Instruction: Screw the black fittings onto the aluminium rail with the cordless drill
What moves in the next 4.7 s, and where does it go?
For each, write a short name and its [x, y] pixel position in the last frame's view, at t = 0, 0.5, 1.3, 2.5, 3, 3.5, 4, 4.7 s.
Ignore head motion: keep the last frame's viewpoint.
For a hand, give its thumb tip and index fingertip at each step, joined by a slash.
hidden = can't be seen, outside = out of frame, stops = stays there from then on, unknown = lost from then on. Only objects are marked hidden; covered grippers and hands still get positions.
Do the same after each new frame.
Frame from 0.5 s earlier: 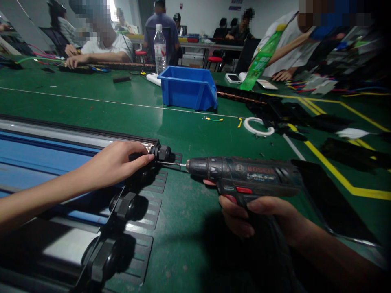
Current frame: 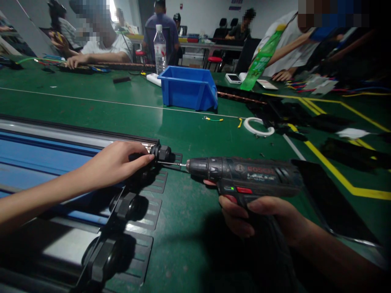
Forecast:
left hand: [155, 158]/[147, 164] [155, 158]/[147, 164] [155, 157]/[145, 165] [152, 155]/[139, 166] [154, 157]/[146, 165] stops

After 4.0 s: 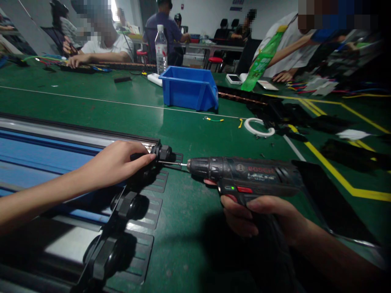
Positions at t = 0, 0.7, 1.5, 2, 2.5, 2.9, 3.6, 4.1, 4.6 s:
left hand: [156, 157]/[147, 165] [156, 157]/[147, 165] [156, 157]/[148, 164] [156, 157]/[149, 163] [156, 157]/[149, 163] [156, 157]/[149, 163] [156, 158]/[148, 164] [154, 151]/[138, 165] [146, 148]/[139, 158]

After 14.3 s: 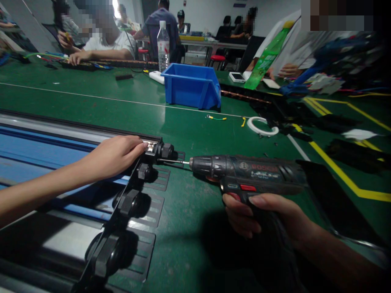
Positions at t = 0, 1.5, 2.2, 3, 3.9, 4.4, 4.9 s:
black Bosch cordless drill: [254, 186] [254, 186] [256, 189] [258, 189] [257, 190] [262, 198] [263, 212]
left hand: [148, 146]/[139, 156] [149, 146]/[139, 156] [152, 147]/[144, 157] [153, 148]/[141, 158] [155, 152]/[144, 162] [152, 151]/[140, 163] [149, 154]/[139, 165]
right hand: [251, 198]/[249, 216] [254, 198]/[251, 217] [256, 200]/[254, 219] [258, 200]/[255, 218] [258, 200]/[255, 219] [263, 208]/[253, 215] [262, 220]/[253, 213]

